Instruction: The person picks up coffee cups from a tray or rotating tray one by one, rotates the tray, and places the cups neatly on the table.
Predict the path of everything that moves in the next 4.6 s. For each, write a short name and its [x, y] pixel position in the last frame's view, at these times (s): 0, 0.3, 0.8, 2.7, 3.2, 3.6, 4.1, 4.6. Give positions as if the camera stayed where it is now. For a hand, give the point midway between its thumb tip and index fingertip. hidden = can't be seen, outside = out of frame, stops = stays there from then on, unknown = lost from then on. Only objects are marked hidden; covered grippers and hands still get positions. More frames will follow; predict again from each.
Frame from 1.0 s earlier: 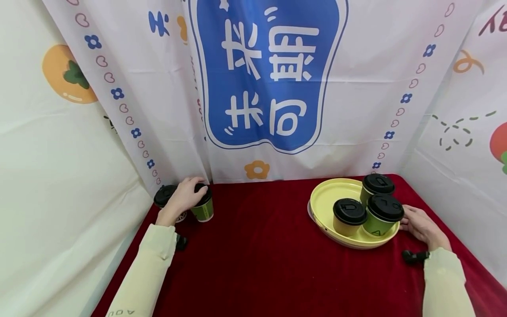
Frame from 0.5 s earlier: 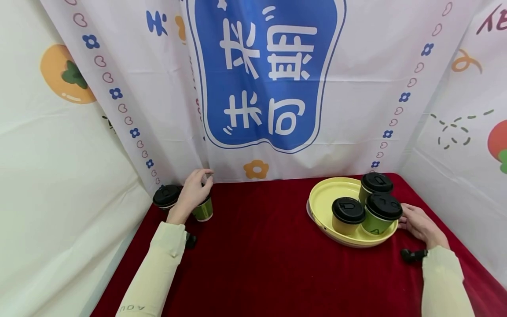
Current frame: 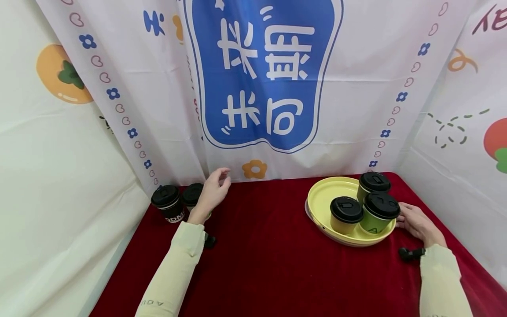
left hand: [224, 174] [236, 177] [258, 183] [300, 199] stops

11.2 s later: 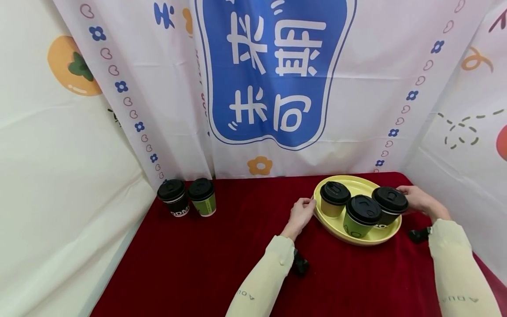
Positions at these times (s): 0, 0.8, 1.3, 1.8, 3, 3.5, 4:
left hand: [306, 199] [306, 200] [306, 200] [306, 200] [321, 177] [335, 183] [336, 188]

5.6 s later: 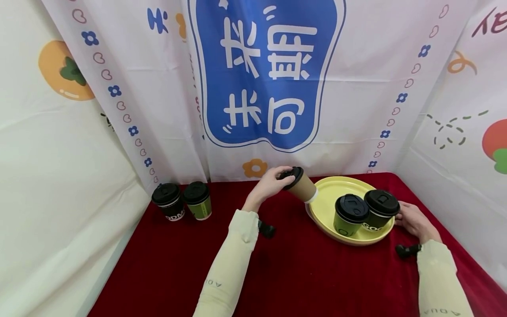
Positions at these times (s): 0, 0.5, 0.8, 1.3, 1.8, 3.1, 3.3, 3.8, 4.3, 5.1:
brown coffee cup with black lid: [300, 184] [286, 185] [272, 189] [251, 197] [239, 202] [232, 203] stops
left hand: [287, 173] [273, 175] [260, 179] [241, 187] [231, 192] [229, 195] [229, 193] [242, 186] [255, 182] [286, 189]

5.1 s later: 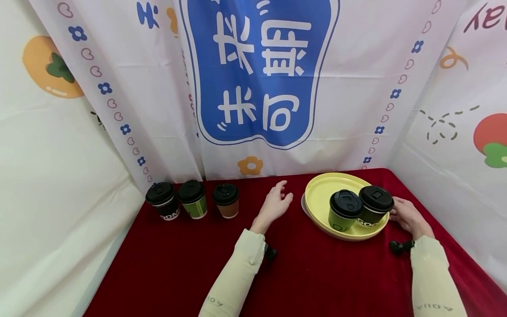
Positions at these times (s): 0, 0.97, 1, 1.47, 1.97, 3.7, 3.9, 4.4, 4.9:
left hand: [282, 186] [298, 194] stops

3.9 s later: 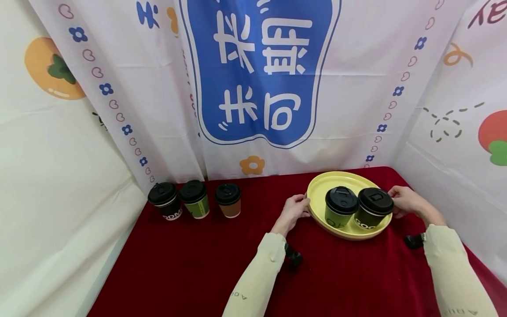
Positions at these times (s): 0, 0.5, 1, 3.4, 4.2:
right hand: [378, 201] [378, 195] [371, 194] [378, 203] [376, 195]

